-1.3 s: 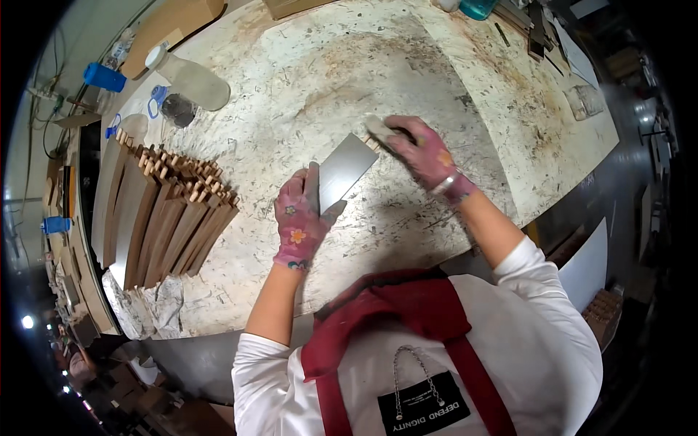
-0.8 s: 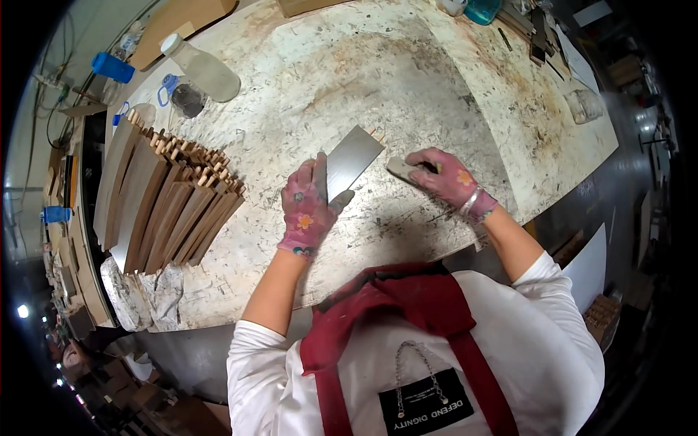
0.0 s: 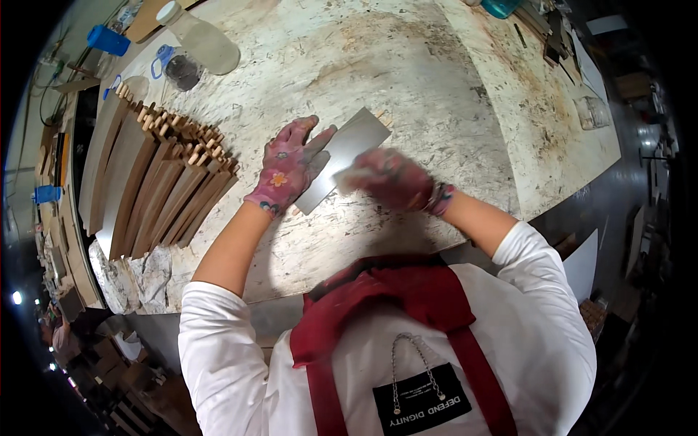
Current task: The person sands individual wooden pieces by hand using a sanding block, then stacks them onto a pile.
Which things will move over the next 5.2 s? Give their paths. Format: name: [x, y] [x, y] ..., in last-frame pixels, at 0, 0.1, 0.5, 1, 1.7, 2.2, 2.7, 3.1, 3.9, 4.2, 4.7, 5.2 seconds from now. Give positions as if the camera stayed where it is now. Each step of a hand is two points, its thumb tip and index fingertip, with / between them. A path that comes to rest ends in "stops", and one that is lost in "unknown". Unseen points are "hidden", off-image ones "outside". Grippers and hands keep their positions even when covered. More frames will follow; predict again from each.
wooden slat with dowels: [339, 159] [340, 159] [340, 161] hidden hidden hidden [326, 146] [329, 150] [356, 167] [352, 167] stops
small gray sanding block: [350, 180] [390, 135] [367, 104] hidden hidden hidden [395, 152] [367, 123] [306, 198] [296, 193] [371, 147] [437, 110]
left hand: [321, 156]/[332, 133] [321, 155]/[331, 133] [319, 154]/[330, 132] [394, 182]/[387, 150] [368, 182]/[355, 152] [332, 159]/[319, 124] [337, 162]/[324, 125] [337, 167]/[332, 129] [385, 197]/[387, 182] [384, 196]/[385, 177] [389, 195]/[385, 168] [332, 194]/[321, 154]
right hand: [360, 185]/[344, 179] [400, 146]/[387, 135] [375, 115]/[374, 97] [386, 144]/[375, 120] [335, 131]/[320, 118] [394, 111]/[387, 96] [403, 156]/[399, 136] [376, 132]/[375, 110] [322, 198]/[302, 196] [311, 191]/[294, 189] [333, 163]/[316, 151] [445, 120]/[442, 101]

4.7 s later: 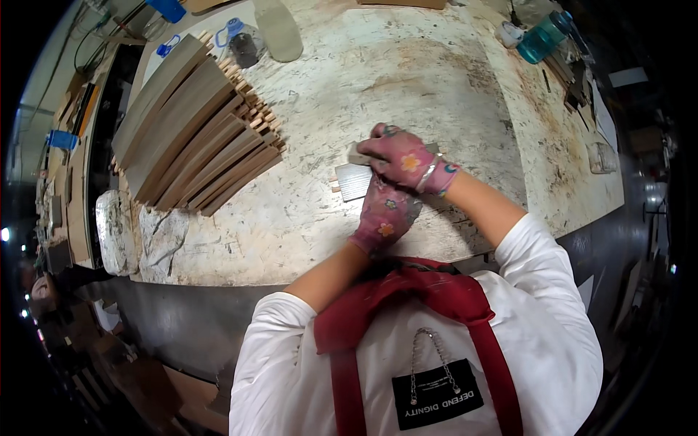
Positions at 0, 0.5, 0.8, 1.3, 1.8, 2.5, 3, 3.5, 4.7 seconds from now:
wooden slat with dowels: [384, 174] [381, 171] [378, 172] [367, 188] [348, 193] [334, 177] [330, 174] [328, 179] [242, 93]
small gray sanding block: [409, 157] [468, 135] [463, 139] [436, 175] [416, 168] [387, 160] [344, 169] [388, 121] [388, 121]
left hand: [417, 204]/[417, 178] [368, 193]/[365, 154] [362, 198]/[362, 171] [313, 201]/[317, 214] [310, 222]/[321, 218] [301, 206]/[330, 214] [302, 212]/[325, 208] [300, 227]/[302, 207] [155, 147]/[140, 100]
right hand: [374, 164]/[361, 151] [474, 145]/[474, 128] [459, 145]/[462, 117] [427, 135]/[410, 120] [417, 140]/[419, 112] [390, 170]/[394, 144] [352, 175]/[348, 149] [372, 144]/[362, 100] [221, 160]/[179, 78]

